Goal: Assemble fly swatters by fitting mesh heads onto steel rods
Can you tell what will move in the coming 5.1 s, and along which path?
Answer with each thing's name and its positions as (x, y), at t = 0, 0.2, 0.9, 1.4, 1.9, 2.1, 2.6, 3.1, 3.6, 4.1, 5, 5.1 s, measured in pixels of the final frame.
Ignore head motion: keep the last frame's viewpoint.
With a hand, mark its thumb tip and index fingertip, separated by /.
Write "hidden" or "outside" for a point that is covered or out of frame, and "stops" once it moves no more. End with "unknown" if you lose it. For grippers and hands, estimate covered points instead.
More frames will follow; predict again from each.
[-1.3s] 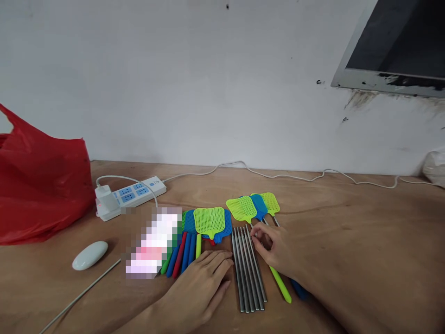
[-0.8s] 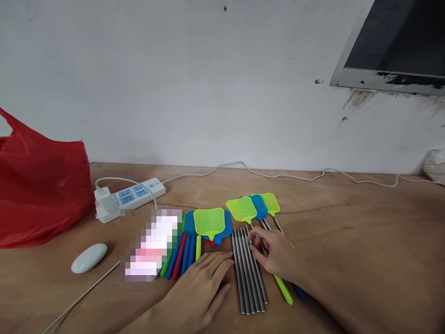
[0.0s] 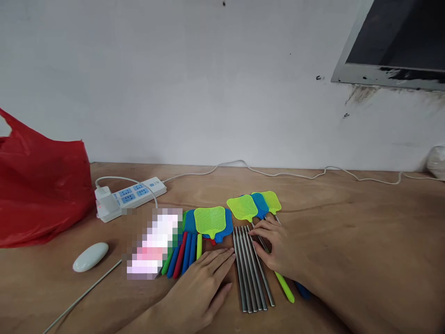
lime green mesh head: (242, 207) (242, 207) (242, 207) (242, 207) (247, 200) (245, 196) (261, 203) (281, 207) (285, 207) (290, 207) (298, 193) (297, 195)
steel swatter rod: (261, 239) (261, 239) (261, 239) (261, 243) (267, 240) (271, 241) (261, 246) (250, 245) (250, 242) (251, 239) (263, 238) (260, 241)
lime green handle grip: (284, 285) (284, 285) (284, 285) (280, 277) (284, 280) (294, 276) (263, 293) (232, 270) (232, 264) (230, 260) (220, 259) (218, 259)
left hand: (229, 287)/(244, 258) (229, 285)/(244, 257) (230, 285)/(244, 255) (229, 284)/(244, 256) (228, 282)/(242, 257) (227, 278)/(242, 257) (225, 266)/(230, 273) (236, 282)/(219, 292) (235, 271)/(219, 286) (227, 267)/(222, 282) (223, 264)/(217, 278) (222, 261)/(216, 274)
right hand: (256, 240)/(249, 238) (257, 243)/(251, 241) (257, 249)/(254, 252) (260, 234)/(265, 239) (263, 236)/(268, 238) (262, 229)/(264, 228) (255, 224)/(261, 232) (258, 230)/(259, 234) (260, 228)/(260, 233) (263, 225)/(261, 228) (273, 214)/(269, 224) (270, 217)/(266, 228)

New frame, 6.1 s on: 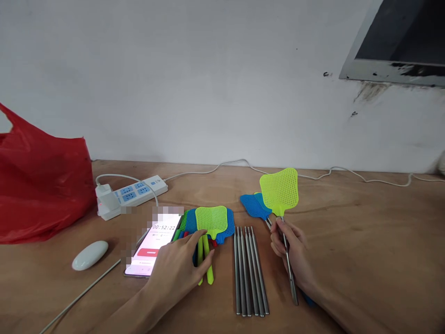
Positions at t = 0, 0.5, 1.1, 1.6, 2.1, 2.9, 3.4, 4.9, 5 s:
lime green mesh head: (280, 190) (253, 199) (226, 230) (220, 233) (221, 231) (221, 235) (229, 227) (216, 222) (216, 222)
steel swatter rod: (289, 261) (294, 269) (292, 288) (285, 290) (289, 296) (287, 277) (289, 274) (278, 268) (275, 263)
left hand: (209, 248)/(206, 233) (210, 244)/(211, 242) (212, 237)/(211, 235) (209, 235)/(204, 241) (206, 232)/(205, 239) (208, 228)/(204, 228) (214, 236)/(217, 236) (213, 253)/(213, 266) (214, 256)/(215, 270)
right hand: (277, 218)/(273, 234) (268, 221)/(265, 237) (251, 253)/(264, 275) (243, 256)/(262, 276) (246, 258)/(259, 281) (260, 229)/(258, 248) (260, 227)/(248, 235) (268, 216)/(266, 230) (270, 216)/(266, 228)

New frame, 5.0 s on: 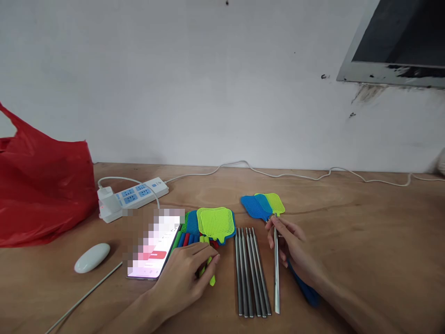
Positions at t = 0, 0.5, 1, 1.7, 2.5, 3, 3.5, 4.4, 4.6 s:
steel swatter rod: (277, 263) (239, 256) (232, 255) (238, 270) (236, 267) (234, 270) (248, 257) (265, 267) (265, 267)
steel swatter rod: (271, 226) (271, 226) (271, 226) (271, 226) (271, 226) (271, 226) (271, 226) (271, 226) (277, 235)
left hand: (216, 257)/(216, 271) (228, 268)/(221, 280) (224, 259)/(221, 265) (223, 276)/(212, 294) (212, 275)/(205, 290) (222, 277)/(216, 291) (237, 273)/(242, 278) (232, 283)/(242, 289) (231, 281)/(241, 287)
right hand: (271, 217)/(267, 229) (263, 232)/(250, 241) (247, 250)/(251, 259) (261, 269)/(266, 280) (281, 258)/(284, 272) (254, 266)/(264, 288) (267, 228)/(260, 243) (272, 228)/(271, 231) (273, 230)/(277, 234)

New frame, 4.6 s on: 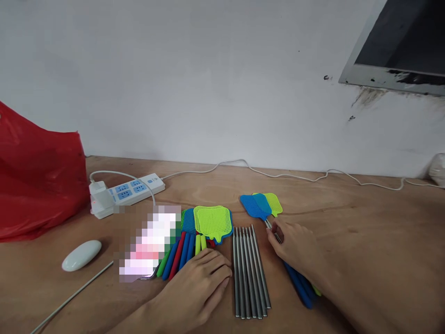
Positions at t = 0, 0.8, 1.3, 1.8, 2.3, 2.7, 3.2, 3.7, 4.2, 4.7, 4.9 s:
blue mesh head: (254, 206) (248, 194) (232, 210) (227, 235) (224, 234) (214, 224) (230, 234) (219, 221) (227, 216) stops
steel swatter rod: (275, 236) (278, 238) (277, 257) (287, 287) (287, 287) (294, 267) (292, 266) (296, 258) (292, 254) (278, 239) (275, 237)
blue handle grip: (298, 285) (305, 284) (323, 308) (327, 323) (328, 322) (319, 313) (321, 312) (320, 309) (299, 305) (249, 260) (245, 255)
left hand: (227, 281)/(237, 288) (226, 280)/(234, 287) (207, 239)/(210, 239) (210, 234)/(209, 223) (209, 235)/(209, 222) (203, 225)/(201, 213) (216, 238)/(216, 236) (212, 235)/(215, 225) (210, 240)/(216, 240) (213, 247)/(219, 252) (218, 254)/(223, 256)
right hand: (271, 230)/(274, 234) (266, 225)/(269, 227) (258, 236)/(258, 242) (252, 256)/(258, 273) (250, 255)/(264, 281) (267, 226)/(275, 252) (262, 229)/(247, 239) (274, 220)/(259, 228) (278, 216)/(274, 236) (285, 216)/(280, 231) (283, 216)/(276, 230)

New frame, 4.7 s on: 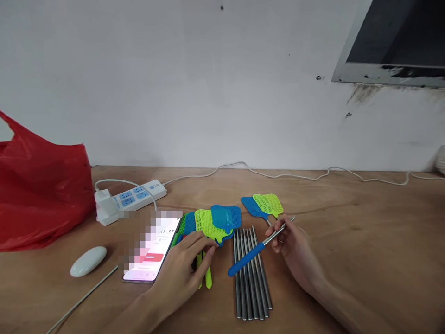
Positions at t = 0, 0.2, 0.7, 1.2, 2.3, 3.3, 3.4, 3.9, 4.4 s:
steel swatter rod: (272, 238) (269, 236) (260, 242) (281, 228) (273, 243) (239, 254) (237, 252) (233, 258) (238, 266)
blue handle grip: (246, 260) (242, 255) (223, 266) (226, 267) (192, 244) (196, 245) stops
left hand: (213, 249)/(219, 254) (218, 256)/(224, 258) (225, 272)/(217, 280) (224, 271)/(214, 289) (198, 254)/(189, 274) (219, 264)/(214, 275) (217, 258)/(214, 266) (212, 262)/(205, 273) (206, 274)/(202, 289)
right hand: (282, 215)/(279, 231) (280, 215)/(275, 230) (265, 234)/(262, 240) (292, 214)/(291, 222) (279, 219)/(278, 228) (252, 251)/(250, 243) (250, 251)/(247, 242) (260, 249)/(260, 261) (273, 260)/(280, 273)

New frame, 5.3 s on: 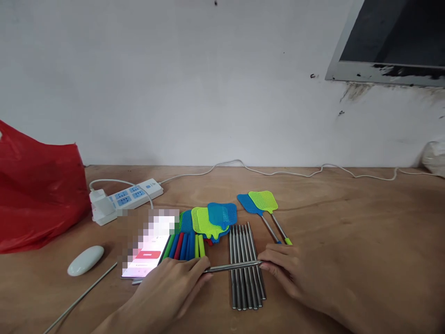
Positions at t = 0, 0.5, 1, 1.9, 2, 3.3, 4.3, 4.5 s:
steel swatter rod: (226, 268) (229, 270) (230, 274) (241, 264) (238, 265) (258, 261) stops
lime green fly swatter: (282, 231) (282, 231) (282, 231) (282, 231) (282, 231) (282, 231) (276, 226) (265, 230)
left hand: (209, 271)/(203, 283) (212, 277)/(204, 293) (213, 277)/(206, 293) (227, 279)/(221, 291) (231, 279)/(224, 292) (220, 277)/(226, 287) (219, 269)/(224, 279) (219, 265)/(222, 275)
right hand: (263, 263)/(259, 271) (269, 264)/(282, 284) (287, 266)/(271, 271) (266, 247)/(261, 257) (265, 237)/(255, 248) (267, 221)/(270, 224) (275, 219)/(274, 218) (266, 214)/(267, 214)

